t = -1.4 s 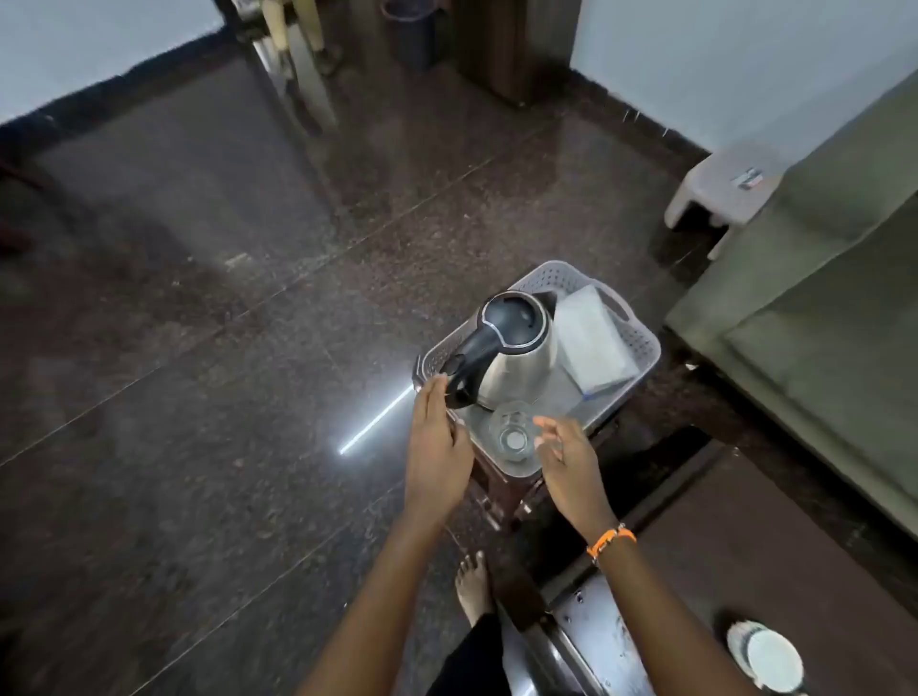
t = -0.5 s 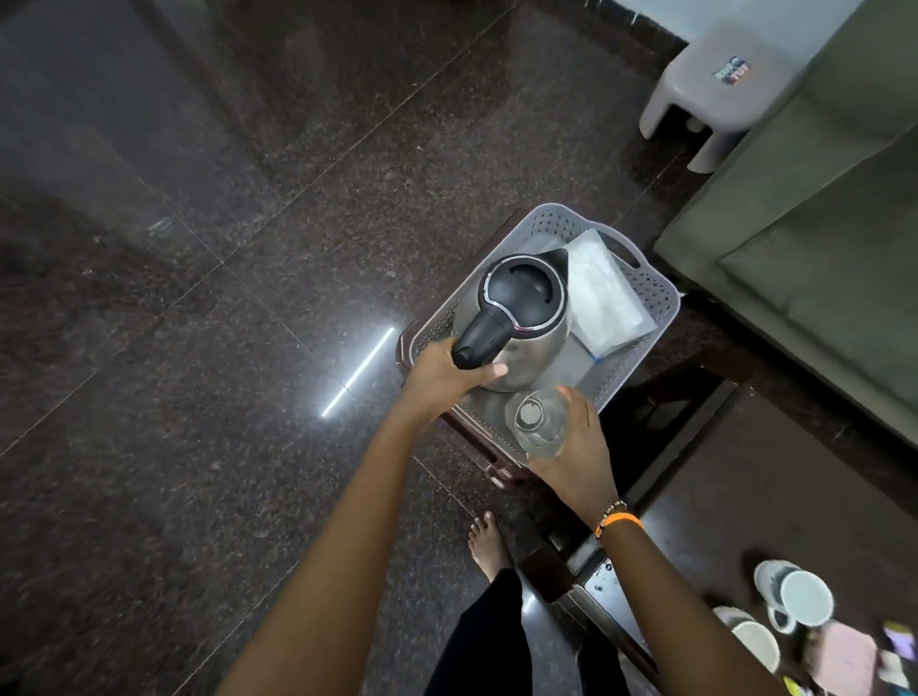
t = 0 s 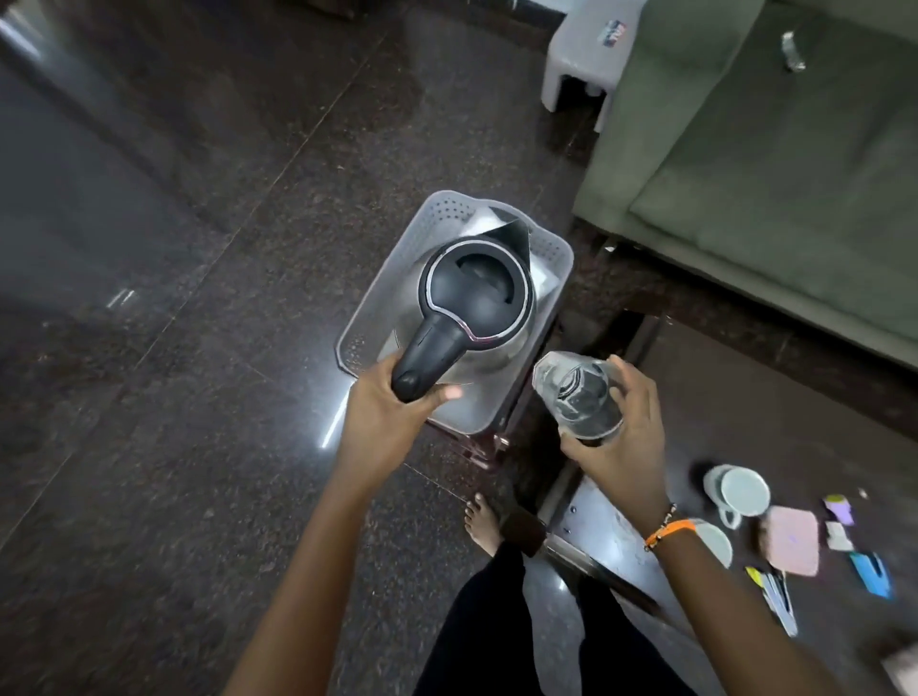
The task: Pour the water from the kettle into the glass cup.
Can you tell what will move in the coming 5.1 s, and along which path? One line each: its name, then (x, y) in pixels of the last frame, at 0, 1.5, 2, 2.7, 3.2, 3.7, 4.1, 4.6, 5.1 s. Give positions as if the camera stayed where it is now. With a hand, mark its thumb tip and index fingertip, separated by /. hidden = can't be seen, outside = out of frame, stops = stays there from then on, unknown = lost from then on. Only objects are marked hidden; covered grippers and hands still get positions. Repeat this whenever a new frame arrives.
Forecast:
steel kettle with black lid and handle: (470, 304) (702, 565) (736, 570) (733, 575) (730, 575) (727, 579) (723, 581) (720, 583) (724, 588)
clear drinking glass: (577, 395) (691, 484) stops
left hand: (466, 385)/(443, 368) (705, 617)/(639, 613) (732, 596)/(694, 605) (729, 586)/(687, 600) (728, 585)/(689, 598) (732, 574)/(689, 588) (737, 567)/(691, 581) (733, 568)/(689, 580) (731, 570)/(700, 589)
right hand: (562, 431)/(608, 359) (716, 532)/(715, 476) (729, 559)/(718, 496) (729, 555)/(713, 496) (734, 560)/(714, 495) (733, 560)/(713, 497) (735, 554)/(712, 497) (735, 551)/(712, 498) (737, 544)/(713, 501)

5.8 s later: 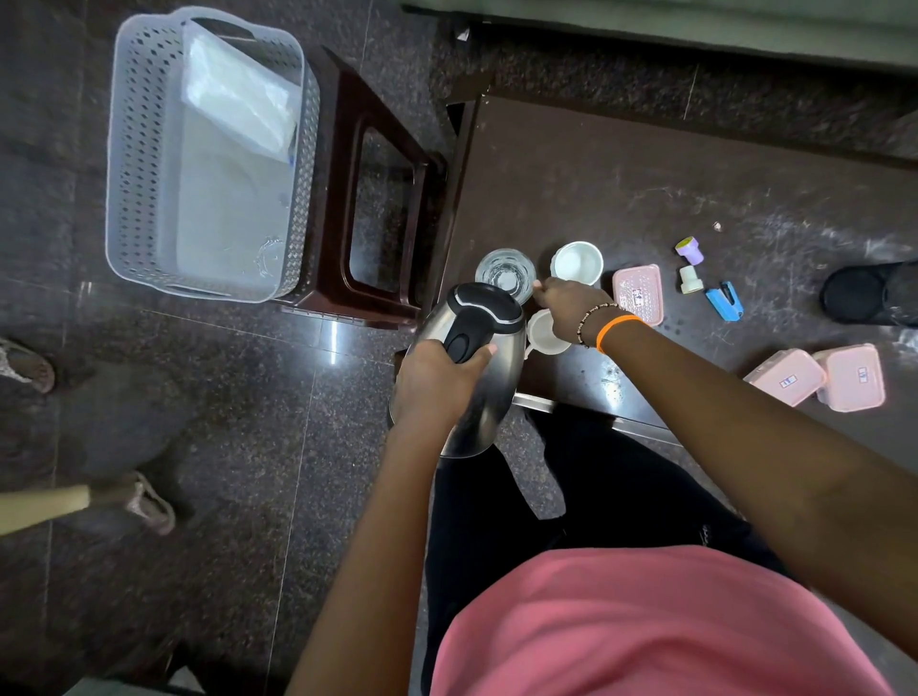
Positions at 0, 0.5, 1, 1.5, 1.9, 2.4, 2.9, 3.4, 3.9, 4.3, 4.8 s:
left hand: (493, 339)/(461, 369) (493, 334)/(464, 363) (493, 335)/(460, 367) (493, 333)/(460, 364) (488, 330)/(458, 358) (491, 326)/(455, 350) (490, 330)/(459, 353) (492, 323)/(456, 341) stops
right hand: (558, 310)/(536, 283) (553, 304)/(542, 288) (554, 303)/(542, 288) (555, 302)/(544, 293) stops

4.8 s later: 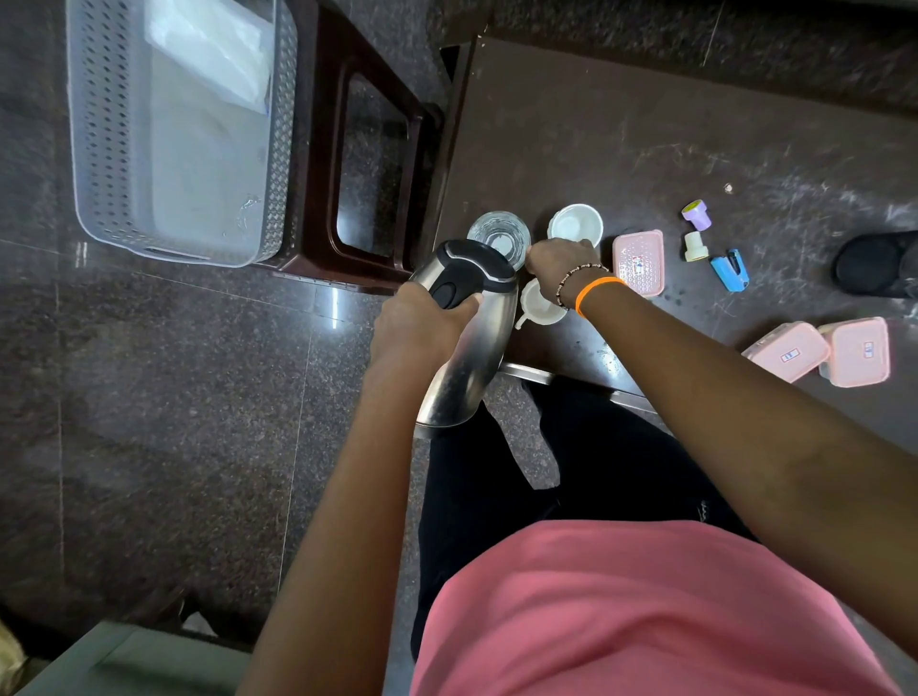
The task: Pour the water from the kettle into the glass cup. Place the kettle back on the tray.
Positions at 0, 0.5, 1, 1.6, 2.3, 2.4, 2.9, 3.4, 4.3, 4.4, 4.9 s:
steel kettle with black lid and handle: (465, 327) (464, 325) (463, 325) (461, 325) (454, 320) (440, 315) (228, 228) (86, 98) (140, 140) stops
left hand: (479, 291)/(437, 306) (482, 287)/(439, 302) (480, 285)/(438, 302) (475, 298)/(443, 320) (449, 371)/(423, 371) (424, 374)/(399, 373) (144, 353)/(112, 342) (3, 186)/outside (146, 225)/(133, 196) (237, 249)/(234, 218) (410, 306)/(422, 284)
right hand: (554, 271)/(540, 267) (553, 269)/(537, 265) (551, 269)/(539, 267) (551, 270)/(537, 266) (549, 290)/(535, 251) (531, 295)/(518, 262) (341, 225)/(330, 224) (259, 177)/(280, 162) (331, 213)/(341, 188) (385, 236)/(398, 196) (499, 262)/(480, 213)

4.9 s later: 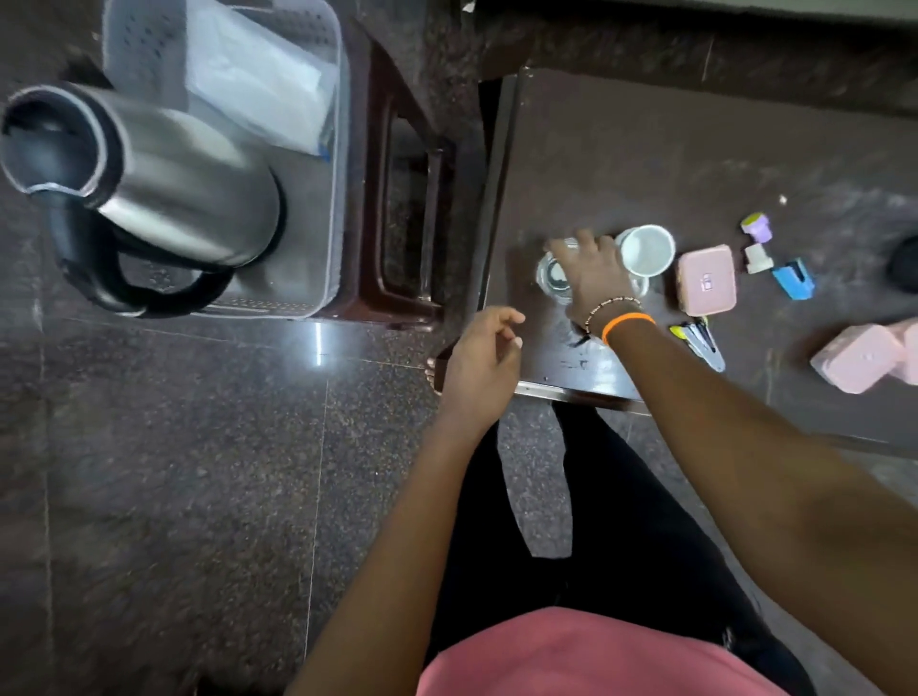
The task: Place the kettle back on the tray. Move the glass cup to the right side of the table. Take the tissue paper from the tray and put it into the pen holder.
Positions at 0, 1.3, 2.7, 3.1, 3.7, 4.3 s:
clear drinking glass: (561, 270) (814, 204) stops
clear zip bag with blue seal: (261, 79) (261, 79) (261, 79) (248, 70) (413, 195) (666, 285)
left hand: (512, 345)/(524, 320) (747, 315)/(761, 308) (283, 257)/(284, 240) (273, 250)/(275, 235) (438, 256)/(435, 240) (651, 327)/(666, 312)
right hand: (578, 289)/(553, 241) (812, 225)/(869, 170) (310, 174)/(291, 156) (297, 158)/(299, 139) (488, 260)/(481, 259) (695, 290)/(720, 257)

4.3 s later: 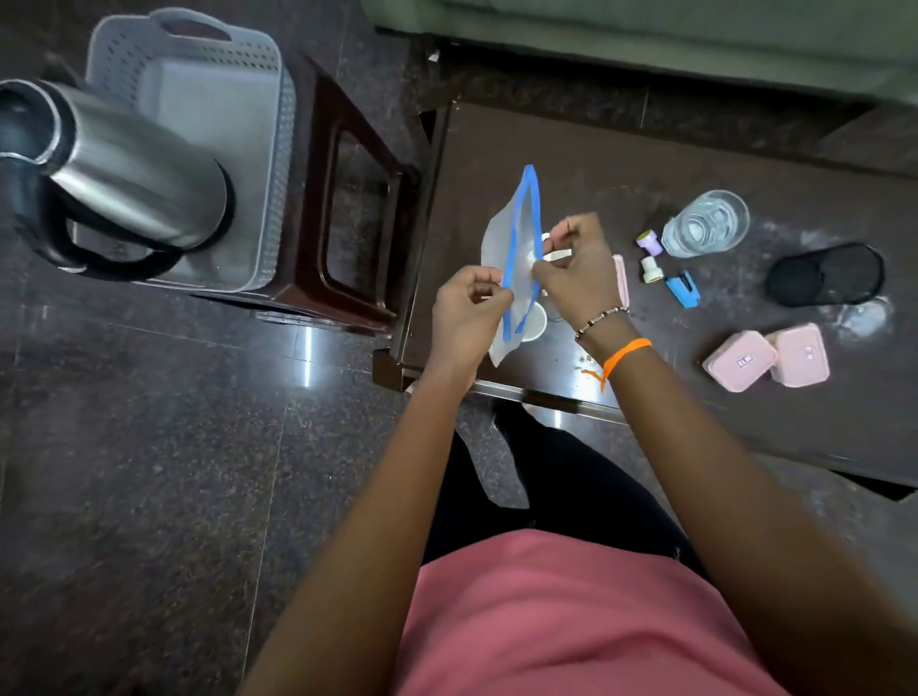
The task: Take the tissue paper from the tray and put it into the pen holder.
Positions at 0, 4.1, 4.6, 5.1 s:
clear zip bag with blue seal: (512, 261) (557, 291) (551, 282) (653, 352)
folded white tissue paper: hidden (575, 270) (697, 233) (674, 291)
left hand: (503, 297)/(511, 283) (475, 282)/(481, 286) (482, 294)/(446, 261) (631, 226)/(639, 274)
right hand: (539, 268)/(553, 239) (572, 255)/(558, 254) (686, 248)/(699, 230) (678, 266)/(664, 237)

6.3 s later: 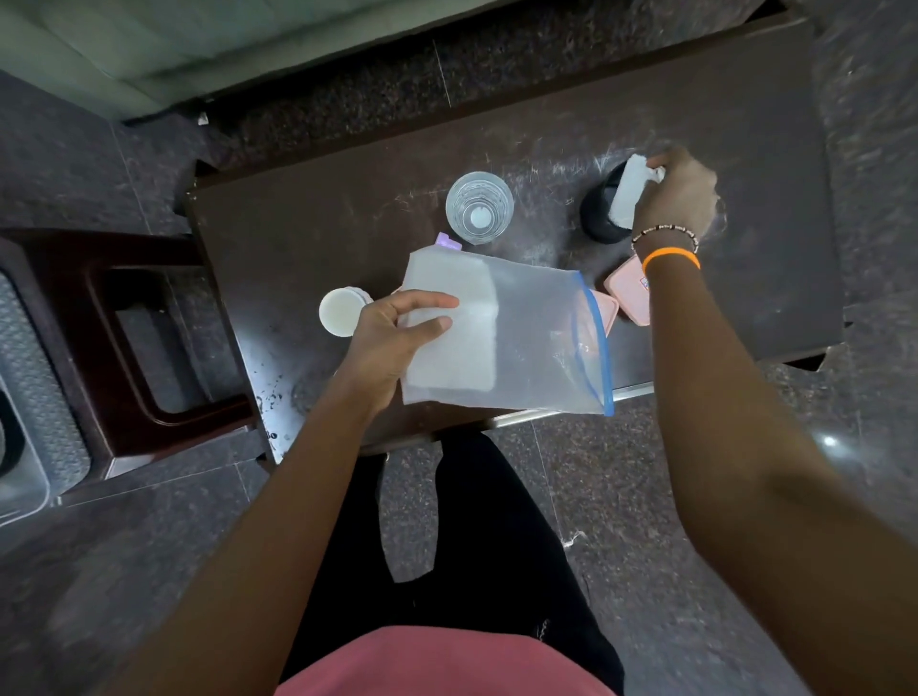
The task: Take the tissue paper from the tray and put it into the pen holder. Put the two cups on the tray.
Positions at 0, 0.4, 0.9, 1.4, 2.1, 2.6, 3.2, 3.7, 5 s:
clear zip bag with blue seal: (505, 332) (476, 398) (453, 363) (342, 258) (354, 245) stops
folded white tissue paper: (631, 189) (617, 191) (619, 190) (623, 190) (620, 197) (547, 188) (536, 196) (541, 202) (541, 202)
black mesh pen holder: (608, 209) (608, 209) (608, 209) (608, 209) (619, 200) (548, 189) (545, 194) (555, 197) (555, 197)
white teacup: (344, 311) (344, 311) (344, 311) (344, 311) (344, 311) (344, 311) (344, 311) (344, 311) (214, 420)
white teacup: hidden (352, 378) (352, 378) (352, 378) (352, 378) (352, 378) (352, 378) (352, 384) (188, 463)
left hand: (451, 322)/(457, 304) (409, 403)/(432, 381) (391, 415)/(401, 391) (362, 323)/(350, 297) (473, 286)/(488, 286) (476, 264)/(475, 241) (465, 286)/(468, 266) (362, 415)/(370, 413) (220, 478)/(220, 470)
right hand: (671, 185)/(659, 162) (634, 195)/(636, 181) (608, 219)/(614, 191) (607, 230)/(609, 206) (593, 226)/(649, 159) (540, 215)/(571, 139) (530, 227)/(558, 161) (402, 380)/(390, 370) (272, 416)/(273, 433)

